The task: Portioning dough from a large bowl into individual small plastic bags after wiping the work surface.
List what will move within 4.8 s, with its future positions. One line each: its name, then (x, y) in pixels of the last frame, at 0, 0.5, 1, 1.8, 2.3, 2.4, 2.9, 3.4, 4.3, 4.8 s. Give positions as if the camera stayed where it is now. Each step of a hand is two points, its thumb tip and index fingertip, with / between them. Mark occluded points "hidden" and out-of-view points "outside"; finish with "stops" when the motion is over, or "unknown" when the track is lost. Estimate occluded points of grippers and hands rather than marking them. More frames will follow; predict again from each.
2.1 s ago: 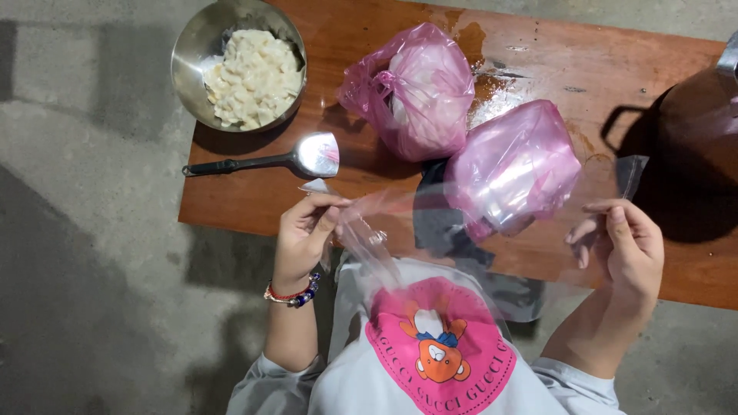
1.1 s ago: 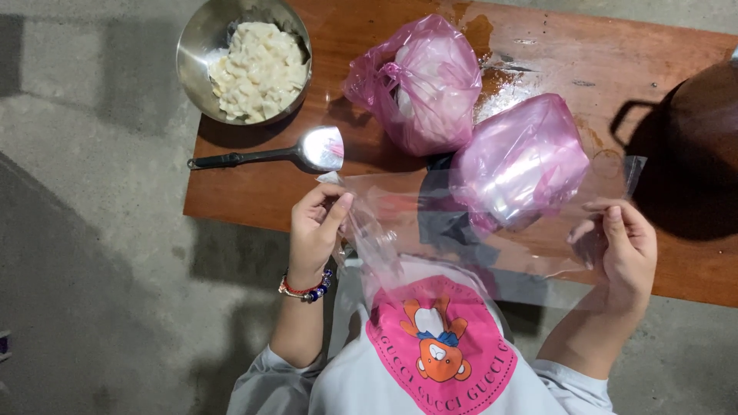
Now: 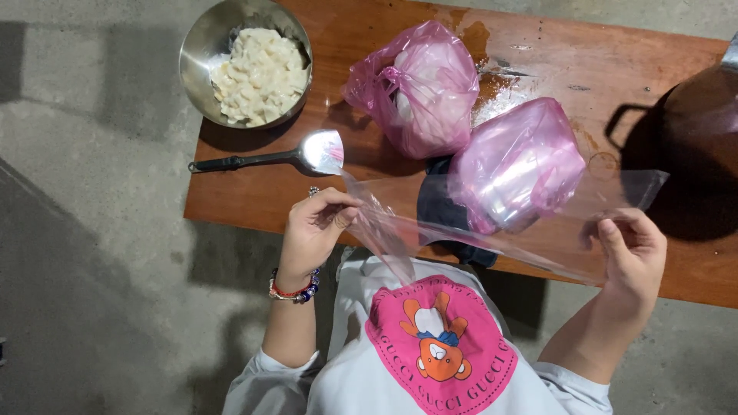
clear plastic bags: (484, 227) (567, 226) (451, 218) (466, 234) (461, 234) (455, 235) (471, 208) (478, 193) (460, 233) (415, 216)
left hand: (355, 210)/(361, 206) (373, 226)/(384, 216) (420, 222)/(440, 198) (449, 250)/(470, 233) (414, 218)/(407, 172) (405, 222)/(401, 178) (417, 220)/(418, 191) (416, 231)/(411, 193) (406, 235)/(398, 193) (357, 240)/(352, 208)
right hand: (604, 222)/(601, 222) (660, 220)/(659, 211) (507, 283)/(486, 264) (501, 253)/(501, 223) (550, 196)/(493, 189) (558, 205)/(495, 195) (519, 224)/(525, 210) (531, 225)/(523, 230) (539, 244)/(520, 237) (476, 208)/(467, 221)

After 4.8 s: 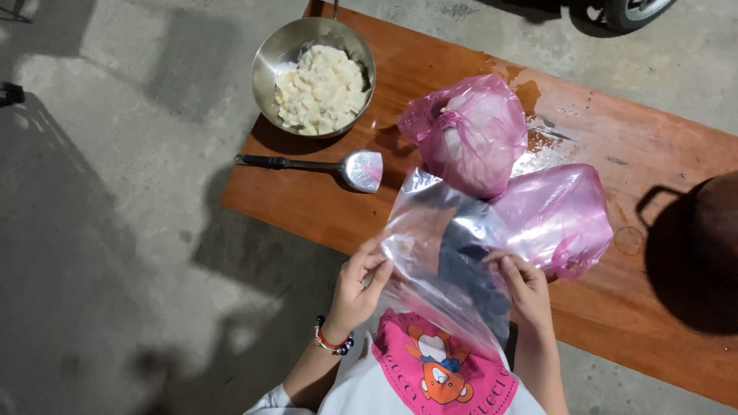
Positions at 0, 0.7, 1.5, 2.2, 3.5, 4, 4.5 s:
clear plastic bags: (444, 254) (418, 275) (386, 247) (347, 238) (344, 232) (314, 217) (300, 211)
left hand: (388, 266)/(390, 234) (371, 281)/(380, 272) (334, 246)/(337, 243) (343, 227)/(353, 247) (324, 265)/(312, 267) (297, 261)/(282, 270) (277, 264)/(257, 274)
right hand: (502, 258)/(490, 268) (486, 294)/(486, 285) (477, 237)/(470, 252) (374, 242)/(366, 235) (363, 259)/(361, 277) (330, 287)/(341, 286) (311, 315)/(342, 313)

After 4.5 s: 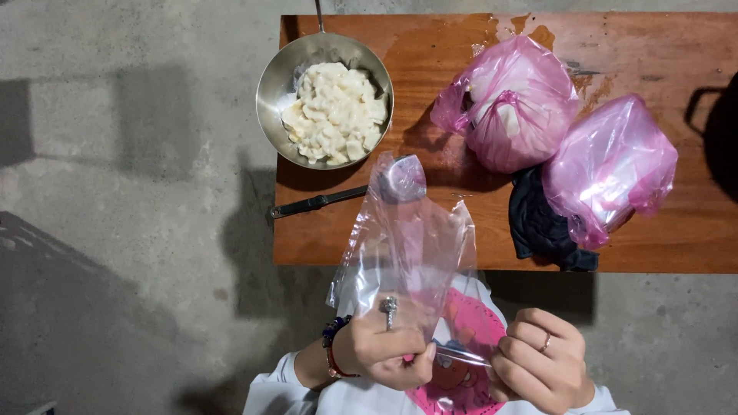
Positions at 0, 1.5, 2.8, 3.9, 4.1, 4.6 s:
clear plastic bags: (413, 271) (517, 215) (683, 270) (670, 224) (704, 220) (615, 197)
pink bag of clear plastic bags: (609, 168) (609, 168) (609, 168) (620, 160) (629, 159) (643, 158)
left hand: (426, 341)/(405, 356) (460, 199)/(464, 209) (613, 255)/(620, 249) (583, 226)/(562, 230) (567, 216)/(566, 219) (598, 233)/(585, 206)
right hand: (494, 386)/(503, 361) (593, 193)/(571, 195) outside (715, 243)/(716, 230) outside (632, 176)/(617, 178)

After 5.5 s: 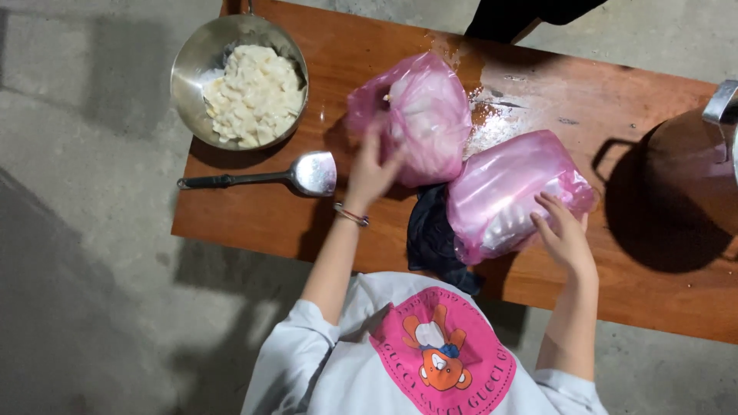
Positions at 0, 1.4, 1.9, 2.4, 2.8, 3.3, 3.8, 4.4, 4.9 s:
pink bag of clear plastic bags: (517, 194) (489, 181) stops
pink bag of white packets: (415, 119) (375, 107) (319, 96) stops
small tied bag of white contents: hidden (425, 171) (461, 201) (363, 219) (355, 209) (366, 209) (374, 212) stops
left hand: (413, 153)/(385, 128) (397, 188)/(403, 123) (381, 205)/(383, 163) (327, 236)/(325, 199) (364, 255)/(359, 201) (367, 236)/(377, 206) (374, 231)/(380, 217) (377, 229)/(379, 221) (378, 236)/(381, 223)
right hand: (533, 215)/(536, 195) (440, 174)/(448, 172) (536, 245)/(522, 235) (376, 222)/(379, 219) (359, 219)/(359, 210) (375, 223)/(375, 214) (387, 224)/(385, 225) (386, 214)/(382, 231) (374, 216)/(384, 238)

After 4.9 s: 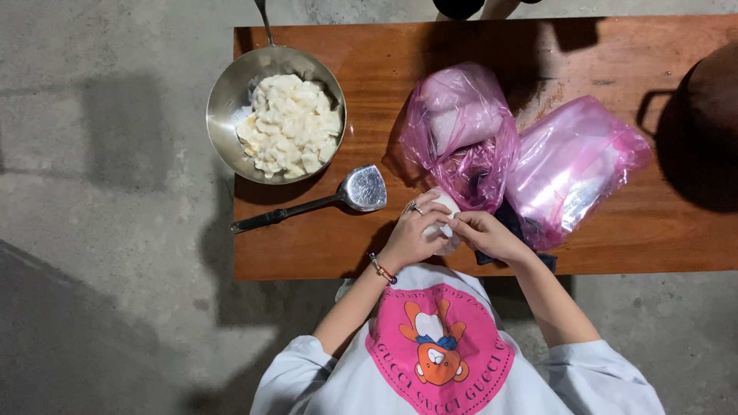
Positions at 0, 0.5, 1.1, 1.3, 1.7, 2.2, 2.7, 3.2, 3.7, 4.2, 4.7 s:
left hand: (445, 238)/(447, 225) (444, 235)/(442, 226) (445, 237)/(438, 219) (446, 235)/(439, 219) (446, 222)/(442, 216) (448, 227)/(445, 216) (447, 229)/(445, 219) (436, 232)/(445, 227) (444, 236)/(441, 232) (439, 233)/(438, 228) (445, 233)/(443, 229)
right hand: (447, 219)/(465, 239) (444, 221)/(452, 234) (453, 233)/(443, 225) (456, 232)/(446, 226) (457, 230)/(454, 221) (458, 221)/(464, 223) (459, 225)/(462, 224) (450, 239)/(448, 231) (449, 233)/(449, 233) (444, 238)/(447, 237) (451, 234)/(452, 230)

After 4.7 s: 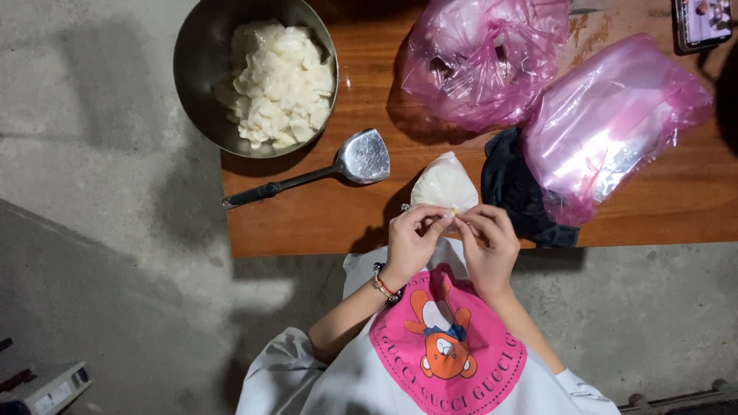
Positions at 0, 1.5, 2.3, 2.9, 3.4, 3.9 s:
left hand: (452, 217)/(450, 212) (462, 218)/(469, 215) (460, 228)/(439, 234) (469, 258)/(467, 238) (451, 237)/(425, 235) (454, 256)/(448, 243)
right hand: (460, 217)/(461, 213) (473, 227)/(470, 232) (450, 213)/(449, 210) stops

